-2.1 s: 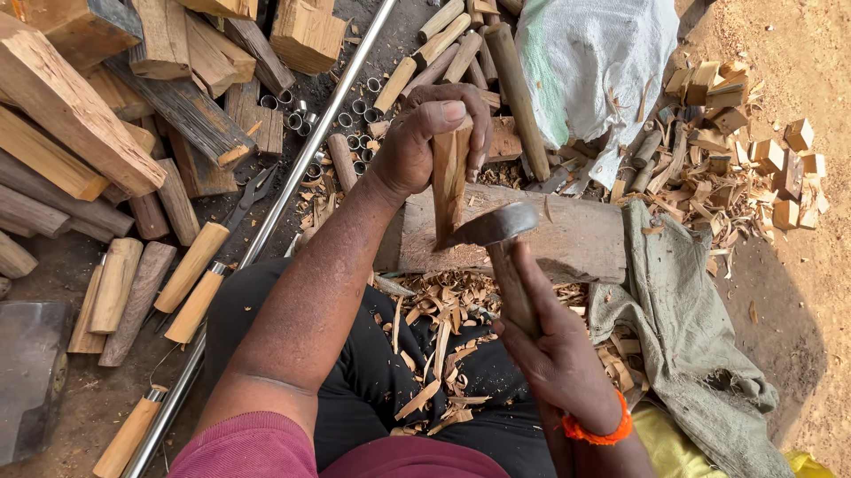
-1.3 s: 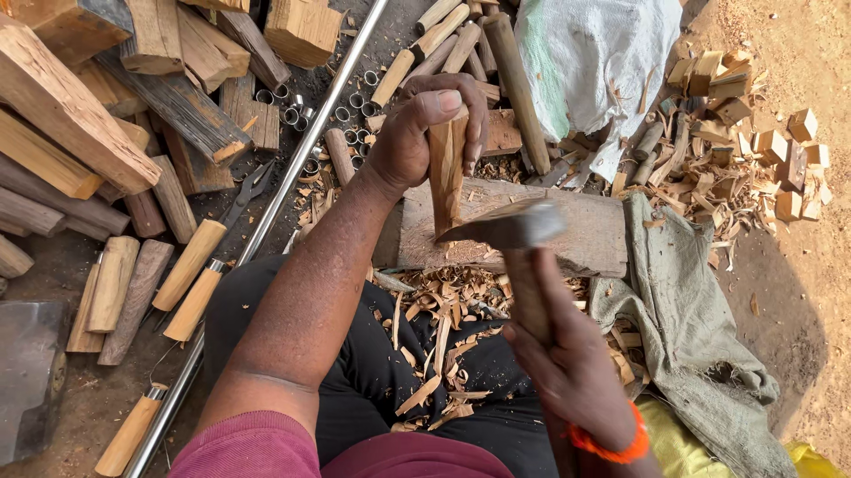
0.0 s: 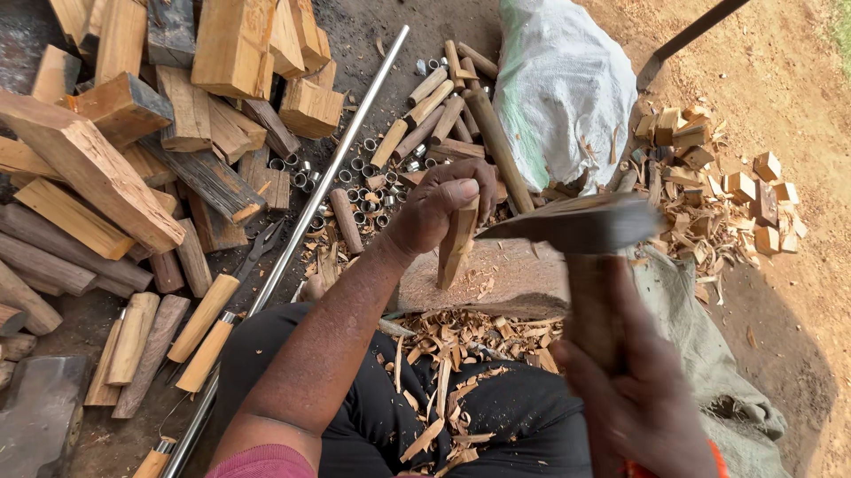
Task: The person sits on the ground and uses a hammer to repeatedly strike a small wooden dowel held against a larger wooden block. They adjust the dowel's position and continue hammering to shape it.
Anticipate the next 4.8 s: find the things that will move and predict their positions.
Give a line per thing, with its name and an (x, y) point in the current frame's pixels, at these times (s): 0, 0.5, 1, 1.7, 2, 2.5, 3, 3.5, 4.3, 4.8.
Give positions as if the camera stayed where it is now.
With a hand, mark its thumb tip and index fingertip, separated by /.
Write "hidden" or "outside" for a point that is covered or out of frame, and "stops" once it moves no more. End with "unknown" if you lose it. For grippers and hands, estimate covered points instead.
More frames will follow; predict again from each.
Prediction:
adze-style hammer with wooden handle: (597, 305) (573, 297) (543, 312) (488, 311) (540, 317) (517, 308) (558, 285) (547, 286) (489, 299) (498, 315)
light brown wooden dowel: (457, 239) (453, 236) (449, 234) (442, 228) (436, 225) (446, 234) (453, 235) (449, 229) (440, 223) (436, 226)
left hand: (469, 188)/(480, 206) (465, 182)/(476, 203) (453, 175)/(467, 198) (440, 167)/(455, 188) (434, 159)/(449, 183) (465, 172)/(472, 189) (462, 170)/(479, 195) (456, 167)/(475, 193) (442, 158)/(463, 185) (434, 153)/(456, 177)
right hand: (557, 352)/(613, 253) (545, 349)/(591, 259) (520, 364)/(551, 282) (495, 365)/(514, 286) (513, 360)/(542, 281) (506, 359)/(527, 277) (545, 340)/(594, 238) (528, 339)/(563, 249) (492, 352)/(506, 271) (494, 353)/(508, 271)

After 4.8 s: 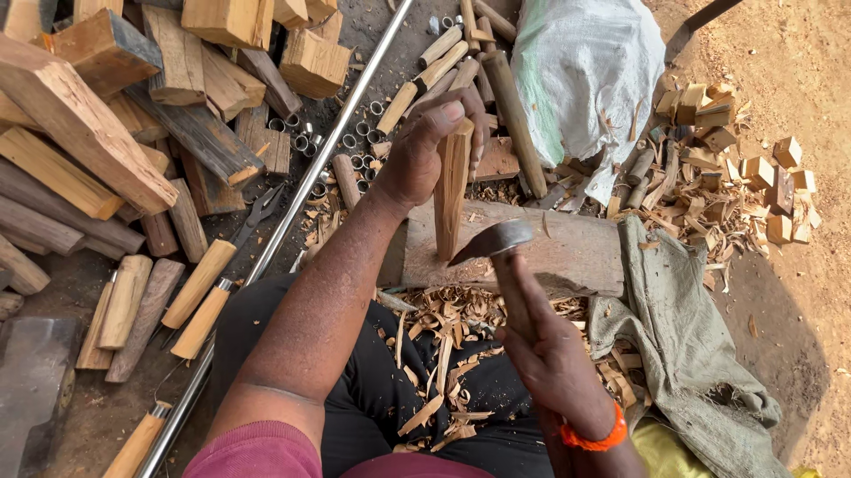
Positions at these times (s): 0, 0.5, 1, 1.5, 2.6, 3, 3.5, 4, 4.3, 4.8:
adze-style hammer with wooden handle: (513, 289) (523, 296) (632, 306) (547, 274) (531, 286) (512, 288) (698, 326) (744, 343) (522, 279) (510, 277)
light brown wooden dowel: (452, 190) (471, 195) (472, 200) (465, 196) (457, 181) (448, 181) (464, 203) (464, 200) (459, 192) (455, 188)
left hand: (457, 104)/(478, 134) (479, 117)/(500, 143) (498, 141)/(507, 163) (489, 129)/(498, 153) (465, 101)/(484, 128) (460, 100)/(478, 126) (489, 136)/(496, 157) (489, 137)/(494, 161) (485, 124)/(492, 150) (472, 114)/(483, 141)
right hand: (505, 328)/(528, 243) (497, 331)/(526, 257) (567, 338)/(655, 229) (544, 327)/(598, 225) (510, 327)/(540, 249) (500, 330)/(528, 252) (607, 344)/(727, 235) (635, 367)/(796, 254) (511, 334)/(544, 245) (508, 330)/(532, 246)

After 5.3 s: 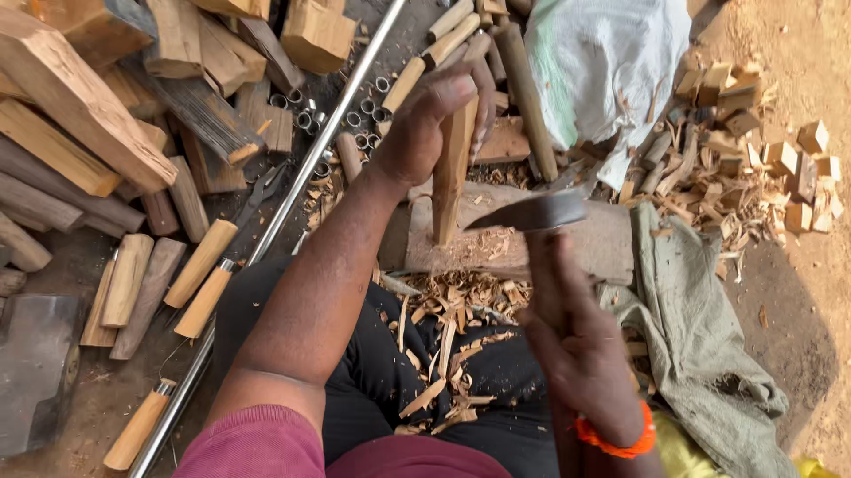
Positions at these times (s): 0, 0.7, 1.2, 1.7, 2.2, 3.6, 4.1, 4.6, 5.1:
adze-style hammer with wooden handle: (548, 275) (537, 272) (556, 258) (558, 269) (569, 262) (547, 266) (563, 274) (521, 283) (552, 270)
light brown wooden dowel: (453, 170) (457, 174) (459, 178) (458, 170) (451, 173) (439, 160) (426, 158) (434, 153) (456, 169)
left hand: (462, 91)/(476, 122) (485, 113)/(489, 130) (475, 106)/(487, 140) (466, 92)/(479, 127) (462, 98)/(475, 132) (440, 78)/(456, 115) (414, 72)/(436, 110) (431, 57)/(449, 86) (472, 94)/(488, 130)
right hand: (523, 320)/(563, 241) (530, 327)/(564, 247) (539, 313)/(580, 218) (538, 316)/(575, 224) (543, 312)/(589, 220) (524, 310)/(556, 228) (524, 313)/(565, 234) (505, 315)/(531, 247) (528, 322)/(560, 237)

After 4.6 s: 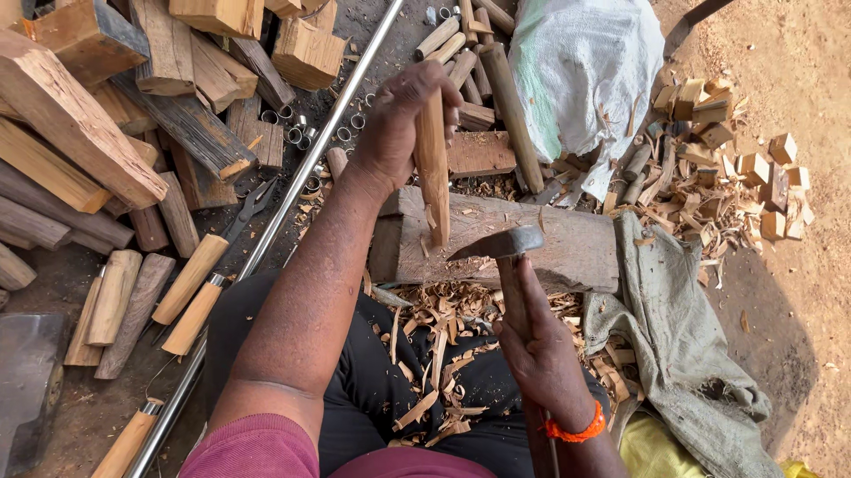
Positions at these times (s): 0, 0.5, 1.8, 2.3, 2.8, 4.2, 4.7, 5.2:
adze-style hammer with wooden handle: (515, 292) (545, 279) (494, 268) (497, 266) (503, 276) (537, 275) (532, 284) (503, 278)
light brown wooden dowel: (432, 165) (454, 181) (454, 175) (447, 174) (444, 177) (425, 164) (431, 169) (434, 165)
left hand: (431, 74)/(446, 101) (471, 110)/(485, 144) (468, 104)/(481, 139) (457, 99)/(474, 136) (447, 89)/(467, 127) (414, 85)/(436, 121) (433, 94)/(452, 132) (422, 78)/(453, 109)
right hand: (499, 324)/(525, 257) (522, 330)/(553, 247) (497, 309)/(514, 224) (507, 314)/(527, 236) (505, 309)/(534, 231) (507, 313)/(538, 237) (505, 318)/(535, 238) (502, 323)/(527, 246)

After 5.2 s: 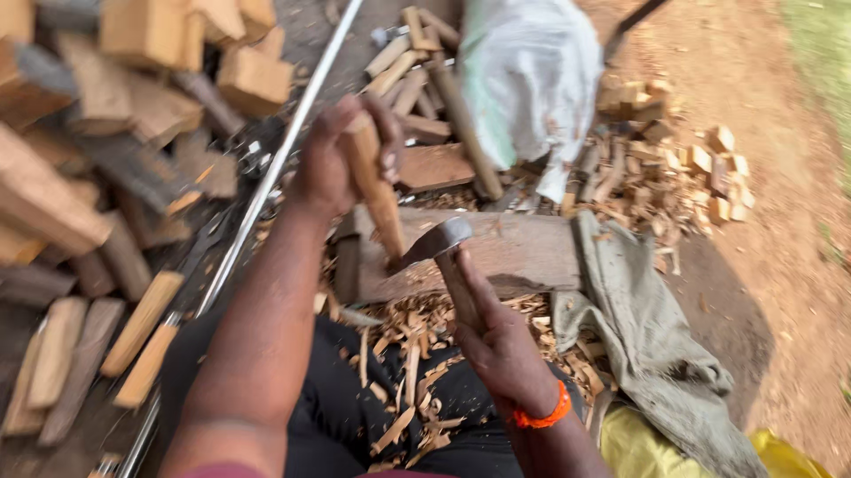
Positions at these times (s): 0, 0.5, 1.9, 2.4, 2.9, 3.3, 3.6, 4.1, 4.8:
adze-style hammer with wooden handle: (460, 289) (514, 281) (502, 276) (502, 280) (504, 291) (500, 282) (502, 294) (523, 294) (711, 312)
light brown wooden dowel: (375, 189) (414, 205) (292, 140) (298, 143) (302, 140) (273, 112) (231, 135) (418, 190) (455, 199)
small metal ferrule ring: hidden hidden hidden hidden hidden (331, 173) (278, 157) (410, 243) hidden
left hand: (351, 108)/(388, 133) (447, 200)/(440, 194) (324, 149)/(293, 122) (327, 152)/(297, 121) (326, 155)/(298, 120) (284, 97)/(269, 93) (176, 91)/(219, 97) (435, 204)/(419, 171) (458, 232)/(462, 177)
right hand: (465, 333)/(479, 256) (503, 308)/(535, 244) (482, 300)/(518, 242) (483, 303)/(518, 242) (488, 316)/(520, 254) (496, 327)/(497, 283) (504, 343)/(490, 311) (519, 372)/(539, 307) (627, 420)/(703, 326)

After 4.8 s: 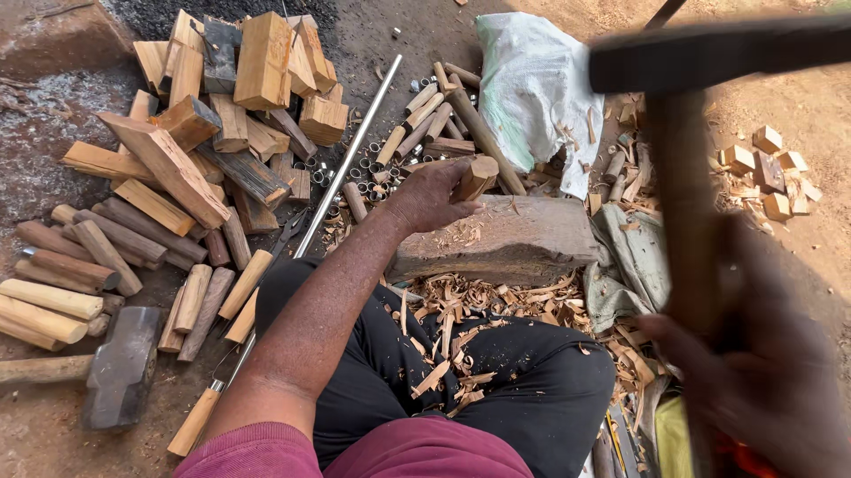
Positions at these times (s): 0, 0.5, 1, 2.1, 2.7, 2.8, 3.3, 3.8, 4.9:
adze-style hammer with wooden handle: (687, 219) (564, 234) (552, 238) (525, 293) (525, 293) (525, 293) (525, 293) (521, 290) (694, 239)
light brown wooden dowel: (472, 185) (470, 185) (453, 177) (383, 169) (418, 194) (416, 202) (431, 234) (454, 153) (484, 194)
small metal ferrule ring: hidden hidden (438, 223) (443, 211) (453, 219) (452, 209) (449, 156) (451, 66) (500, 181)
left hand: (478, 210)/(476, 167) (477, 210)/(473, 173) (463, 192)/(449, 168) (353, 140)/(367, 145) (418, 201)/(417, 198) (409, 213)/(422, 194) (426, 270)/(429, 240) (451, 194)/(471, 159) (494, 208)/(489, 196)
right hand: (628, 328)/(680, 231) (591, 308)/(600, 225) (551, 312)/(571, 232) (533, 354)/(551, 309) (544, 373)/(562, 327) (545, 375)/(562, 330) (540, 384)/(556, 341) (507, 349)/(534, 294) (630, 291)/(691, 220)

